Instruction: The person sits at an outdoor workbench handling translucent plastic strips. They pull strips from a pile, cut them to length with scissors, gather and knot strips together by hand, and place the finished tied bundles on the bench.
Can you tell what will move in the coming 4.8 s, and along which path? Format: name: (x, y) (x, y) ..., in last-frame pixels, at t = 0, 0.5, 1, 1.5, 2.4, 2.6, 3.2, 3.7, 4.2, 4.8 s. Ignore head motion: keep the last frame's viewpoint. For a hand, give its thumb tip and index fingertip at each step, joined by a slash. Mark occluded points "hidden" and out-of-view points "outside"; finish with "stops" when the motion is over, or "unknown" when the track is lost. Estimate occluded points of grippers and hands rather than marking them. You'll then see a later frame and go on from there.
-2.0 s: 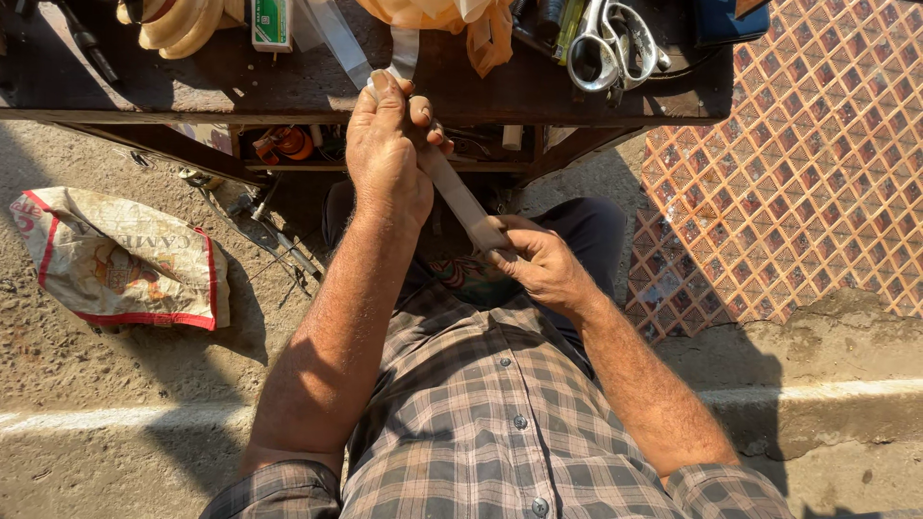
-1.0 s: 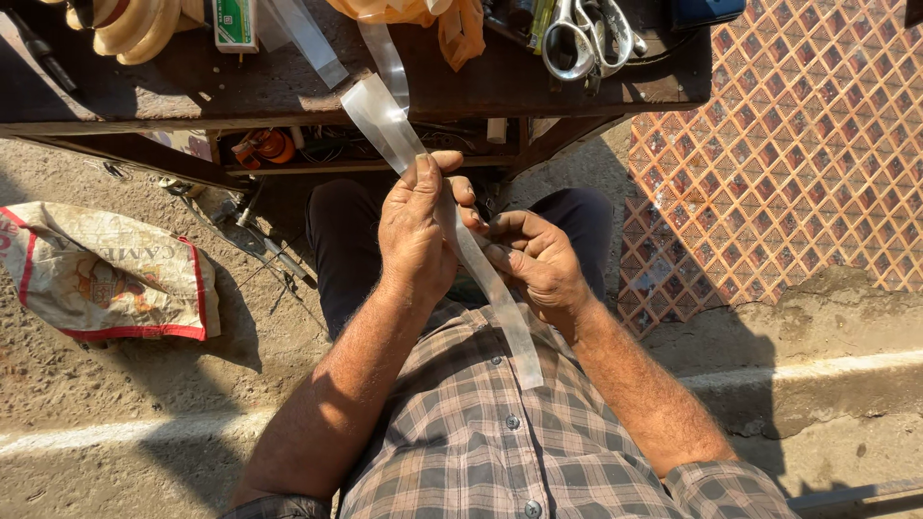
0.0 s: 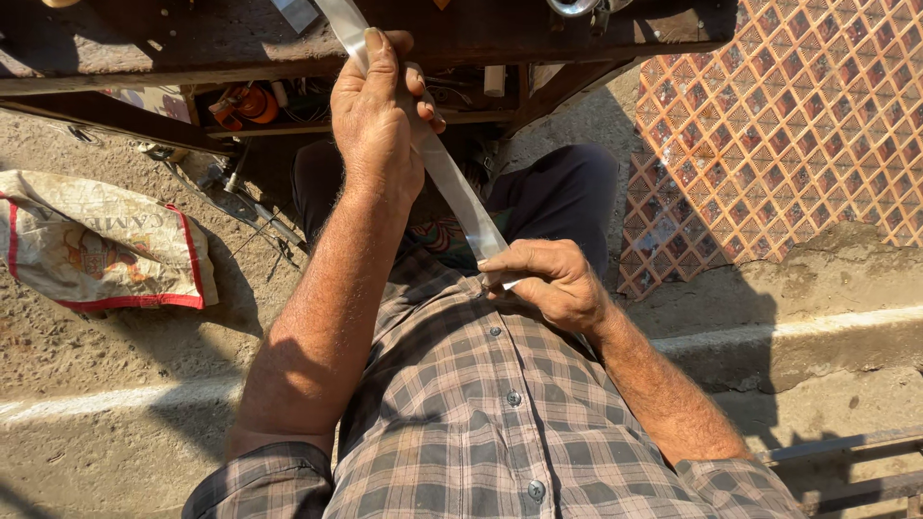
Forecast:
large metal scissors: (577, 6) (577, 6) (577, 6) (577, 6) (577, 6) (577, 6) (577, 6) (577, 6) (577, 6) outside
translucent plastic strip: (440, 170) (424, 125) (427, 133) (426, 126) (404, 113) (411, 102) (471, 177) (467, 186) (445, 195) (376, 193)
translucent plastic strip: (440, 170) (427, 118) (428, 120) (429, 116) (418, 95) (433, 85) (471, 177) (467, 186) (458, 201) (426, 160)
left hand: (374, 37)/(407, 44) (465, 158)/(475, 148) (441, 145)/(460, 141) (438, 127)/(462, 128) (484, 193)/(499, 203) (488, 200)/(504, 203) (439, 114)/(469, 121) (404, 67)/(433, 78) (393, 57)/(415, 89) (361, 43)/(389, 71)
right hand: (515, 284)/(486, 263) (502, 263)/(490, 253) (502, 251)/(502, 202) (510, 248)/(511, 200) (512, 253)/(523, 198) (510, 256)/(524, 204) (525, 271)/(534, 223) (517, 278)/(526, 232) (495, 270)/(503, 221) outside

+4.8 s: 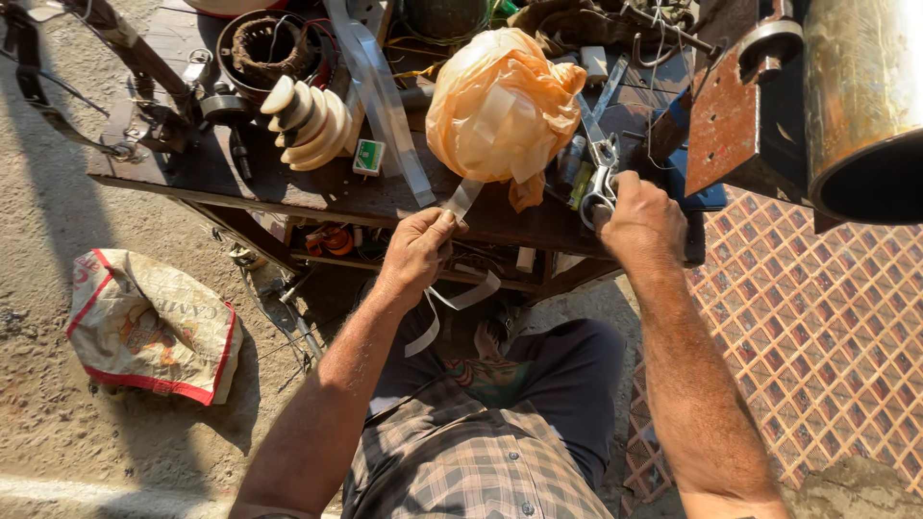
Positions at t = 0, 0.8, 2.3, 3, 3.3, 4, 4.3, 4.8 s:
large metal scissors: (601, 159) (523, 308) (564, 228) (548, 211) stops
orange plastic bag of strips: (502, 108) (502, 108) (502, 108) (502, 108) (502, 108) (502, 108) (502, 108) (489, 90)
translucent plastic strip: (430, 310) (416, 297) (397, 250) (440, 277) (355, 248) (400, 309) (444, 290) (413, 282)
translucent plastic strip: (473, 294) (456, 287) (420, 256) (459, 269) (475, 181) (327, 58) stops
left hand: (449, 212)/(462, 231) (446, 200)/(459, 220) (392, 199)/(397, 210) (436, 213)/(451, 211) (344, 212)/(365, 213) (399, 281)/(417, 268) (461, 196)/(470, 198) (445, 180)/(446, 201)
right hand: (609, 208)/(618, 186) (541, 363)/(544, 364) (582, 254)/(591, 239) (450, 260)/(451, 246) (477, 179)/(471, 182) (407, 66)/outside (478, 113)/(446, 68) (487, 151)/(467, 138)

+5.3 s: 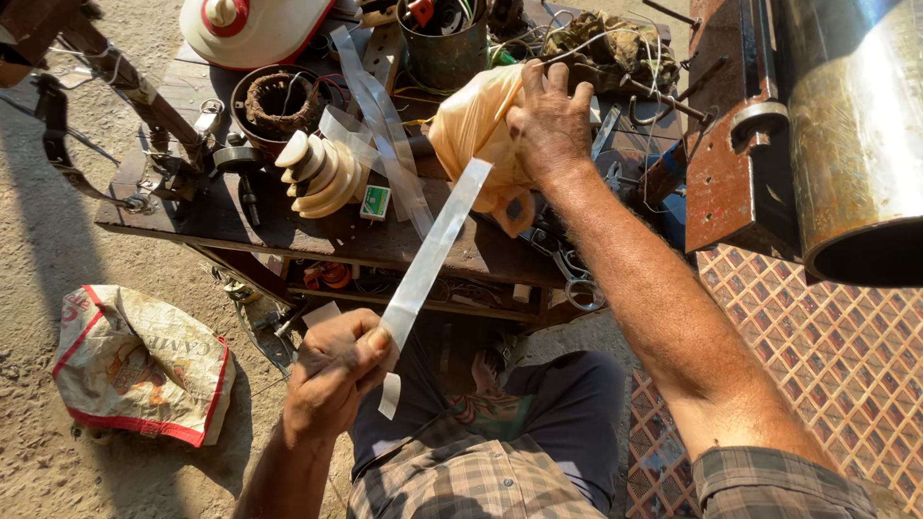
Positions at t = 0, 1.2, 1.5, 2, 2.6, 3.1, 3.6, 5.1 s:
orange plastic bag of strips: (487, 137) (454, 132) (462, 140) (476, 146) (482, 147) (478, 147) (492, 134) (507, 140)
translucent plastic strip: (389, 389) (344, 261) (351, 253) (346, 253) (340, 209) (350, 219) (444, 234) (442, 185)
short translucent plastic strip: (436, 248) (480, 157) (507, 148) (543, 116) (557, 136) (559, 145) (575, 147) hidden
left hand: (375, 329)/(386, 349) (492, 184)/(449, 156) (459, 186)/(449, 160) (453, 186)/(446, 133) (462, 171)/(460, 151) (460, 186)/(463, 160) (496, 170)/(493, 142) (484, 198)/(479, 206)
right hand: (522, 134)/(520, 122) (503, 144)/(486, 145) (521, 141)/(499, 151) (552, 127)/(538, 144) (544, 135)/(534, 145) (550, 140)/(540, 150) (540, 159)/(542, 178) (510, 201)/(525, 154)

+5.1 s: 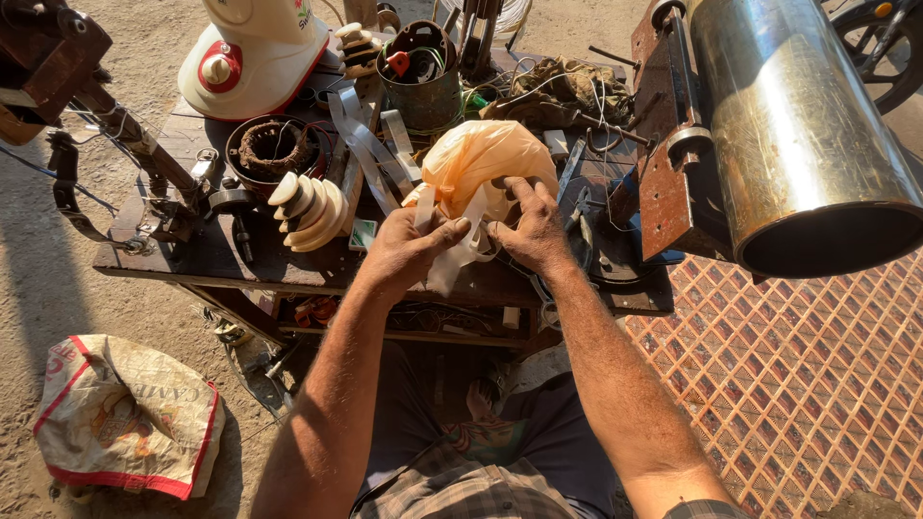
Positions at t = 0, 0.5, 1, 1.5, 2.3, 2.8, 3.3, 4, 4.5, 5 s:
orange plastic bag of strips: (483, 170) (480, 171) (522, 133) (523, 120) (472, 189) stops
translucent plastic strip: (424, 213) (389, 254) (350, 301) (301, 359) (373, 282) (403, 281) (363, 312) (238, 342) (181, 356) (383, 344)
long translucent plastic strip: (464, 238) (504, 262) (502, 379) (359, 401) (438, 313) (434, 339) (503, 332) (437, 361) (464, 372) (491, 378)
left hand: (464, 223)/(460, 231) (540, 341)/(544, 310) outside (351, 374)/(346, 347) (418, 307)/(402, 296) (442, 312)/(440, 291) (385, 353)/(389, 332) (248, 359)/(233, 355) (227, 366)/(204, 359) (384, 335)/(402, 334)
right hand: (490, 227)/(501, 183) (490, 207)/(512, 195) (536, 153)/(554, 168) (551, 147)/(561, 138) (474, 324)/(460, 305) (457, 332)/(440, 272) (571, 328)/(571, 296) (648, 352)/(651, 339) (709, 418)/(684, 411) (566, 398)/(554, 391)

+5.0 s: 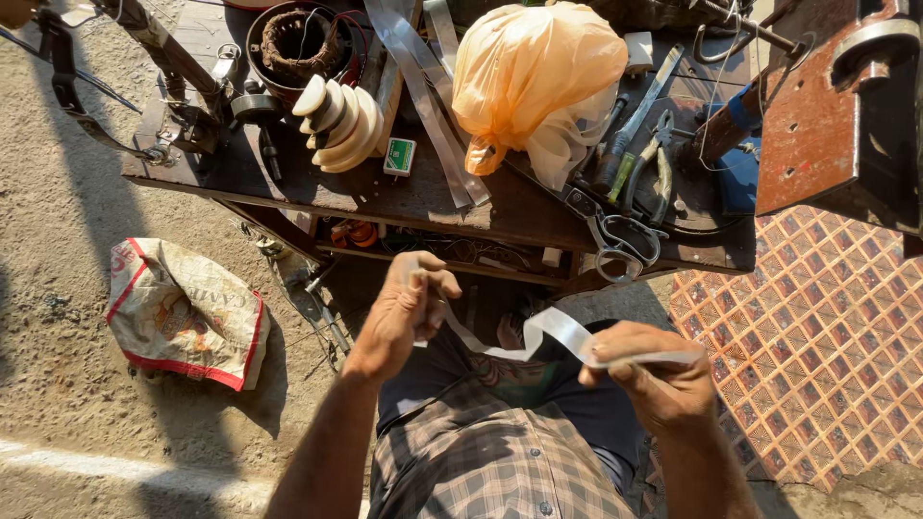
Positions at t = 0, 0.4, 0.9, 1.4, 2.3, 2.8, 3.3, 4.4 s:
translucent plastic strip: (415, 285) (517, 297) (500, 323) (528, 277) (542, 328) (529, 302) (486, 282) (391, 280)
long translucent plastic strip: (531, 334) (504, 344) (513, 385) (539, 346) (542, 379) (535, 350) (500, 306) (444, 302)
left hand: (417, 276)/(437, 275) (497, 309)/(541, 319) (496, 272)/(537, 260) (554, 284)/(544, 223) (546, 273)/(570, 274) (524, 250)/(545, 253) (427, 186)/(455, 186) (229, 206)/(243, 196)
right hand: (613, 366)/(601, 357) (527, 318)/(518, 311) (503, 335)/(505, 310) (533, 320)/(528, 309) (539, 332)/(547, 303) (532, 320)/(544, 318) (519, 317)/(523, 315) (518, 337)/(514, 337)

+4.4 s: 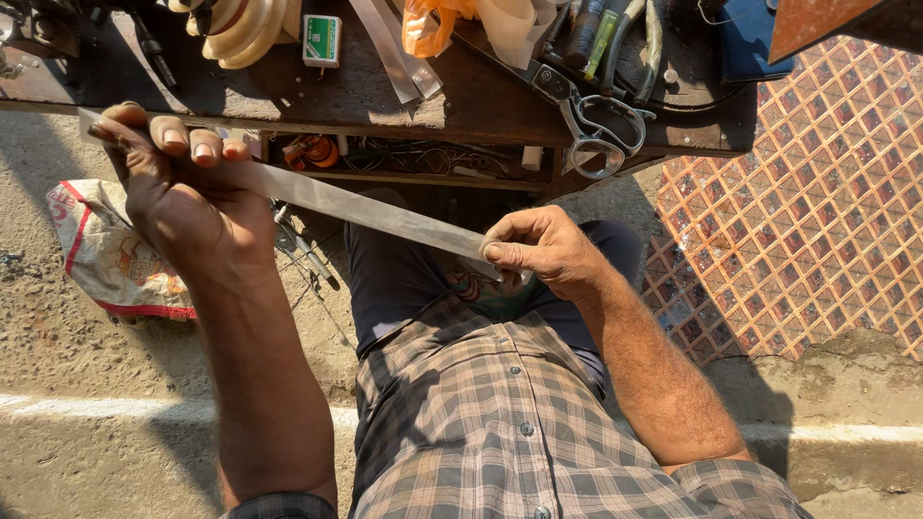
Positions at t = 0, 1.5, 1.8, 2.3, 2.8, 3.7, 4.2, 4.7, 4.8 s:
large metal scissors: (571, 107) (571, 107) (571, 107) (571, 107) (571, 107) (571, 107) (575, 133) (570, 228) (559, 237)
translucent plastic strip: (339, 203) (396, 203) (350, 204) (387, 217) (489, 259) (400, 273) (404, 283) (392, 281) (396, 281)
long translucent plastic strip: (404, 223) (456, 224) (427, 226) (487, 259) (506, 255) (541, 85) (565, 64) stops
left hand: (115, 129)/(131, 116) (208, 140)/(222, 128) (169, 142)/(172, 131) (489, 280)/(495, 250) (486, 263)/(478, 275) (464, 154)/(465, 183) (478, 147)/(481, 175) (482, 133)/(488, 162) (481, 129)/(490, 155)
right hand: (490, 254)/(487, 253) (517, 237)/(512, 236) (509, 241)/(507, 237) (514, 272)/(510, 252) (529, 268)/(512, 241) (643, 37)/outside (604, 182)/(611, 164) (587, 285)/(591, 281) (581, 288)/(578, 282)

